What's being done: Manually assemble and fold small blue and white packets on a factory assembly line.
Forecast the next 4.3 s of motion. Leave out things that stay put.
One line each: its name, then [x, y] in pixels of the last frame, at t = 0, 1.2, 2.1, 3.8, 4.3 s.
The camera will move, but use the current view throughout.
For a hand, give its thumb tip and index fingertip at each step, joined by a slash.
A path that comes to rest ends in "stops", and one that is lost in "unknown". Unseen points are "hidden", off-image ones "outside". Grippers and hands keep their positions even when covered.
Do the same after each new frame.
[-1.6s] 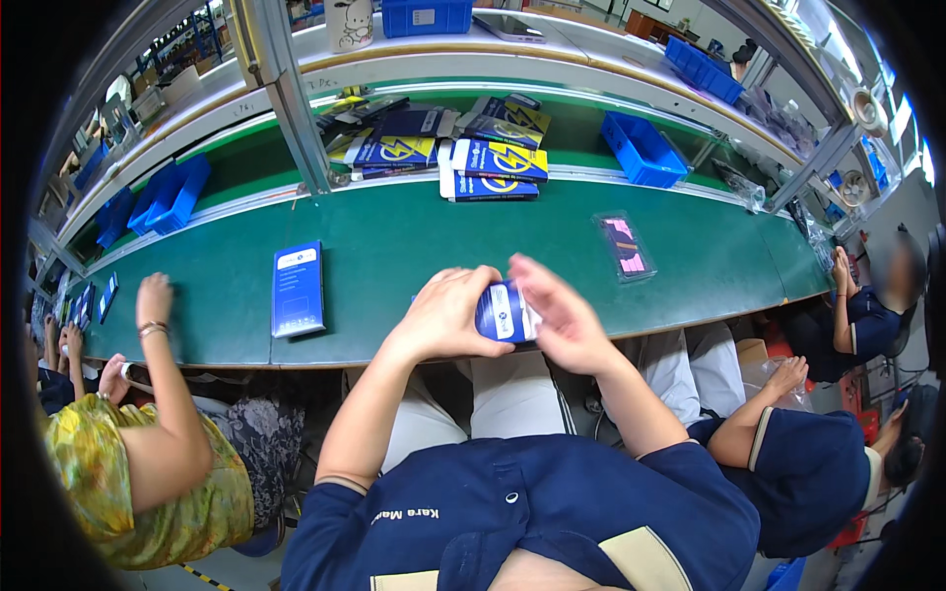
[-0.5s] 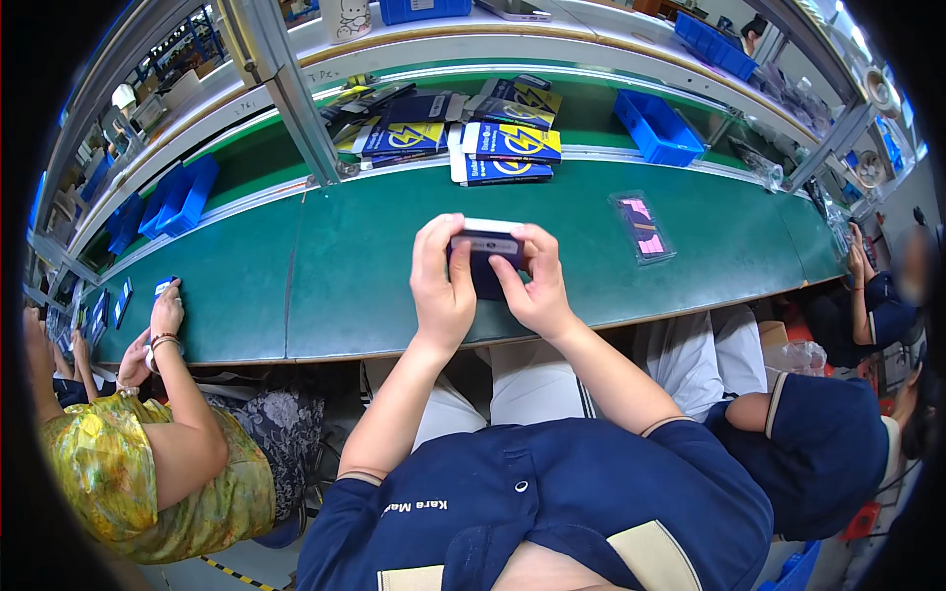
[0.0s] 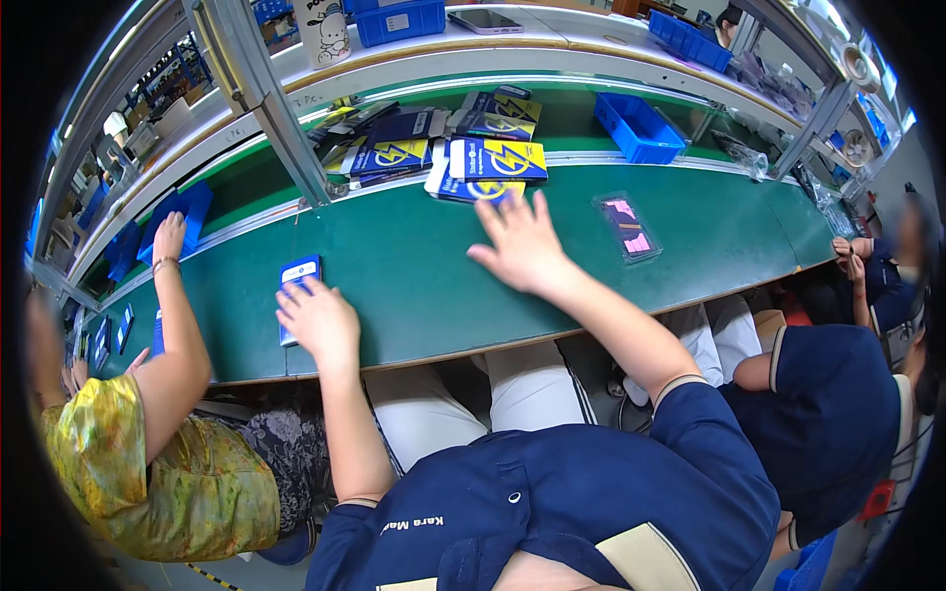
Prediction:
blue and white battery box: [477, 188] [465, 291] [471, 293] [487, 275] [421, 252]
pink and black battery in clear tray: [627, 226] [612, 228] [592, 241] hidden hidden
left hand: [342, 286]/[312, 274] [451, 292]/[446, 262] [494, 325]/[464, 263] [443, 259]/[432, 252] [435, 286]/[389, 233]
right hand: [470, 249]/[478, 198] [592, 235]/[593, 201] [601, 248]/[617, 215] [484, 264]/[492, 240] [484, 267]/[492, 225]

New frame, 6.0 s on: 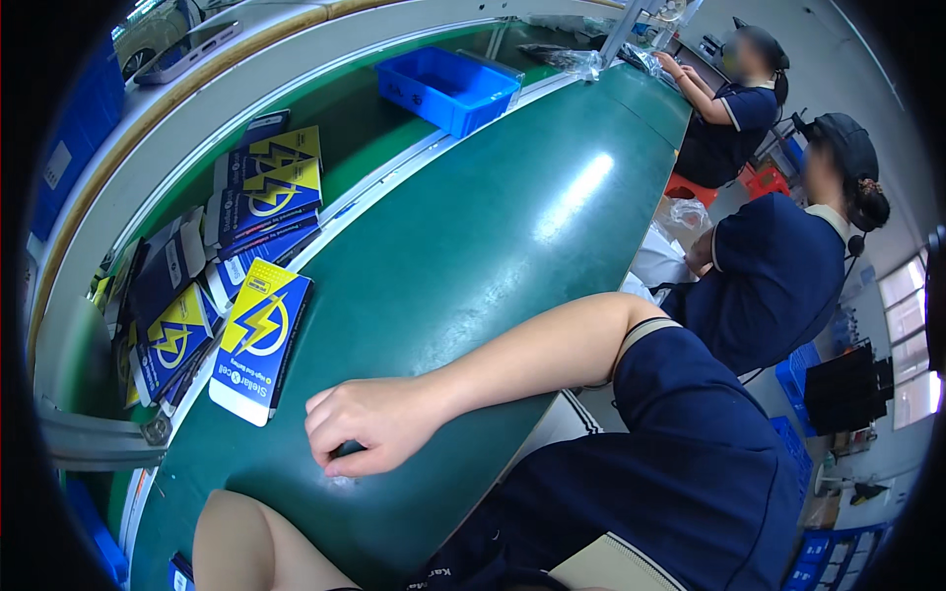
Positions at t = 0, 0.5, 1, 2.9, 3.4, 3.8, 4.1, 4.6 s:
right hand: [337, 474]/[339, 466] [360, 492]/[364, 485] [363, 488]/[367, 483] unknown

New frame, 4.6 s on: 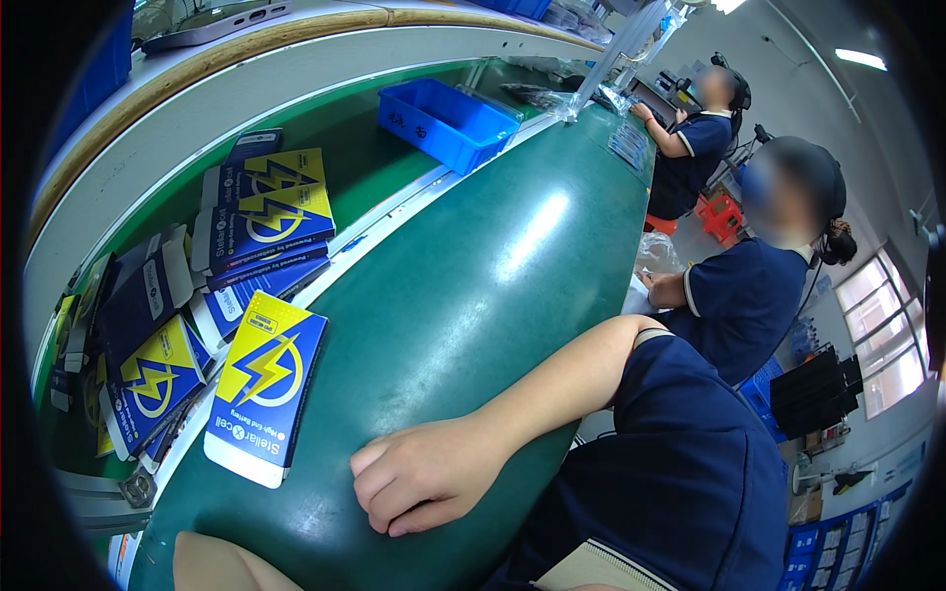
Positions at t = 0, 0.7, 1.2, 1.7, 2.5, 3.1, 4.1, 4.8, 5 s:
right hand: [400, 534]/[400, 530] [401, 536]/[402, 531] [400, 532]/[397, 530] [400, 524]/[395, 530] [400, 530]/[397, 530] [359, 528]/[334, 520] [362, 529]/[312, 508] [359, 519]/[308, 493] [360, 512]/[309, 488]

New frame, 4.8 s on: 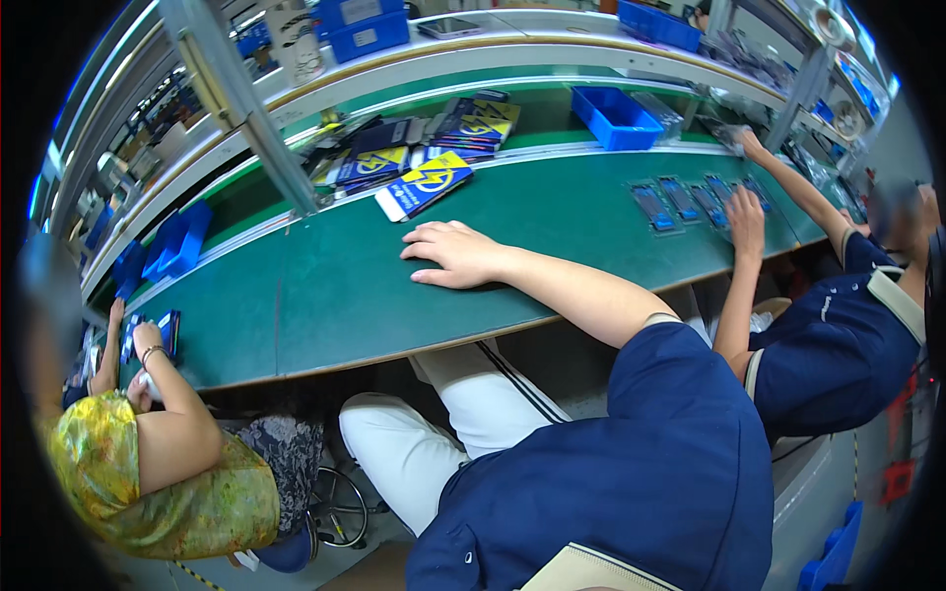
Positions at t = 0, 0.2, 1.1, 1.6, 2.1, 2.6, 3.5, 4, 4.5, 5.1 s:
bunch of blue and yellow boxes: hidden hidden hidden hidden hidden hidden hidden [424, 572] [430, 580] outside
left hand: outside outside outside outside outside outside [456, 569]/[447, 582] [442, 564]/[433, 569] [446, 568]/[445, 575] outside
right hand: [416, 283]/[406, 257] [420, 280]/[408, 255] [430, 262]/[421, 241] [429, 262]/[421, 240] [438, 259]/[429, 240] [441, 252]/[429, 234] [447, 219]/[435, 205] [449, 212]/[439, 198] [447, 215]/[437, 202] [437, 241]/[425, 223]

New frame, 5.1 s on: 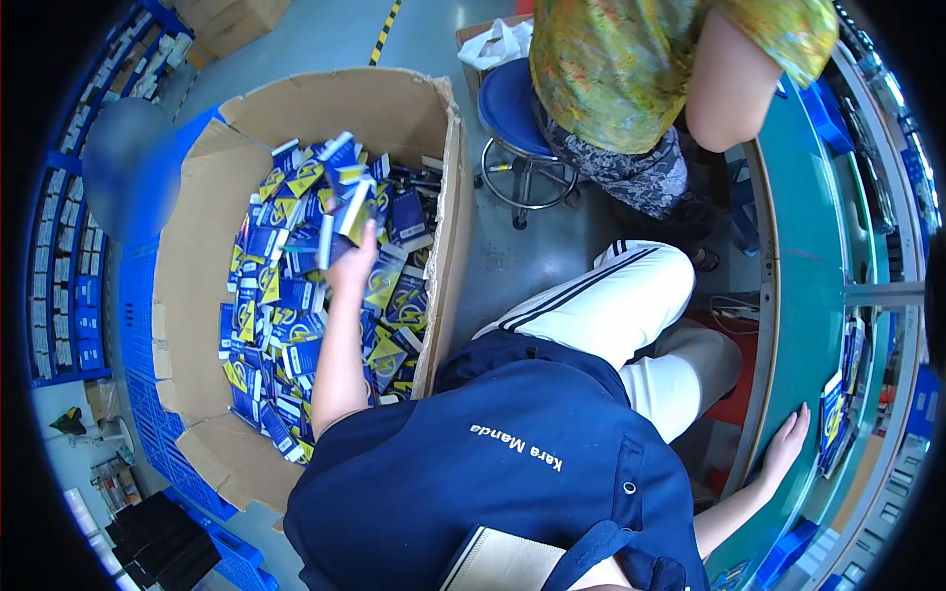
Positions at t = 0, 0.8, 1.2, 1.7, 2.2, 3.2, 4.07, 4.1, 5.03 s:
blue box with yellow lightning logo: [831, 414] [831, 414] [831, 414] [845, 418] [849, 424] stops
bunch of blue and yellow boxes: [346, 219] [826, 421] [822, 450] [830, 416] [832, 431] [848, 440] stops
blue and white battery box: hidden hidden hidden hidden hidden [829, 462] [794, 401] stops
left hand: [372, 224]/[338, 203] [803, 381]/[833, 413] [780, 423]/[822, 442] [786, 407]/[831, 412] [791, 416]/[817, 433] [783, 439]/[815, 440] [723, 447]/[731, 466] stops
right hand: [796, 416]/[806, 405] [768, 440]/[793, 459] [762, 460]/[799, 462] [783, 459]/[814, 449] [790, 443]/[819, 440] [828, 461]/[838, 455] [787, 381]/[788, 383] stops

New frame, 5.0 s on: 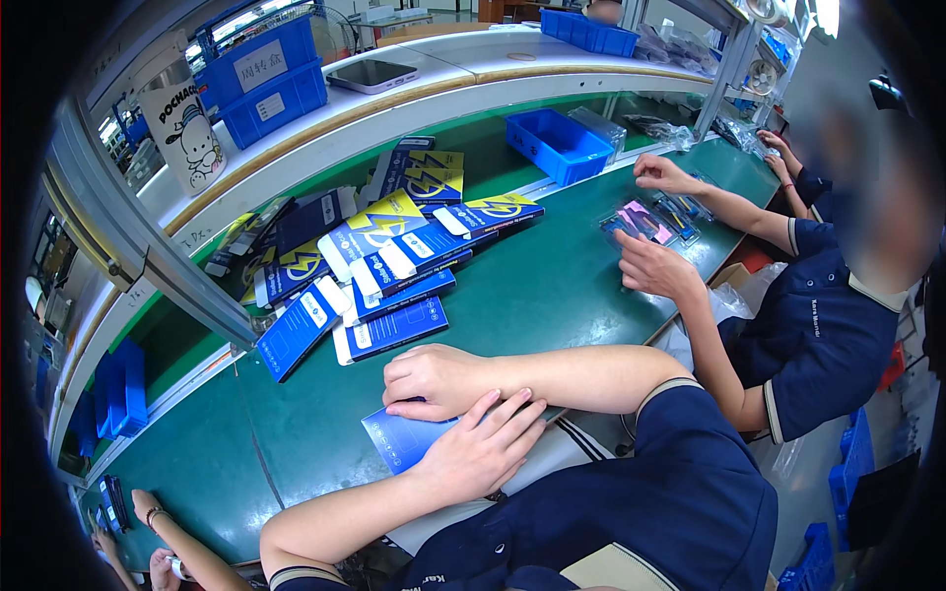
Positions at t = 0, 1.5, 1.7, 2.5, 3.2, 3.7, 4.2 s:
blue and white battery box: [414, 431] [414, 431] [414, 431] [414, 431] [414, 431] [414, 431] [447, 418]
left hand: [519, 462]/[538, 422] [521, 464]/[541, 424] [520, 465]/[541, 424] [521, 463]/[541, 423] [520, 464]/[541, 423] [503, 420]/[483, 414] [479, 442]/[435, 384]

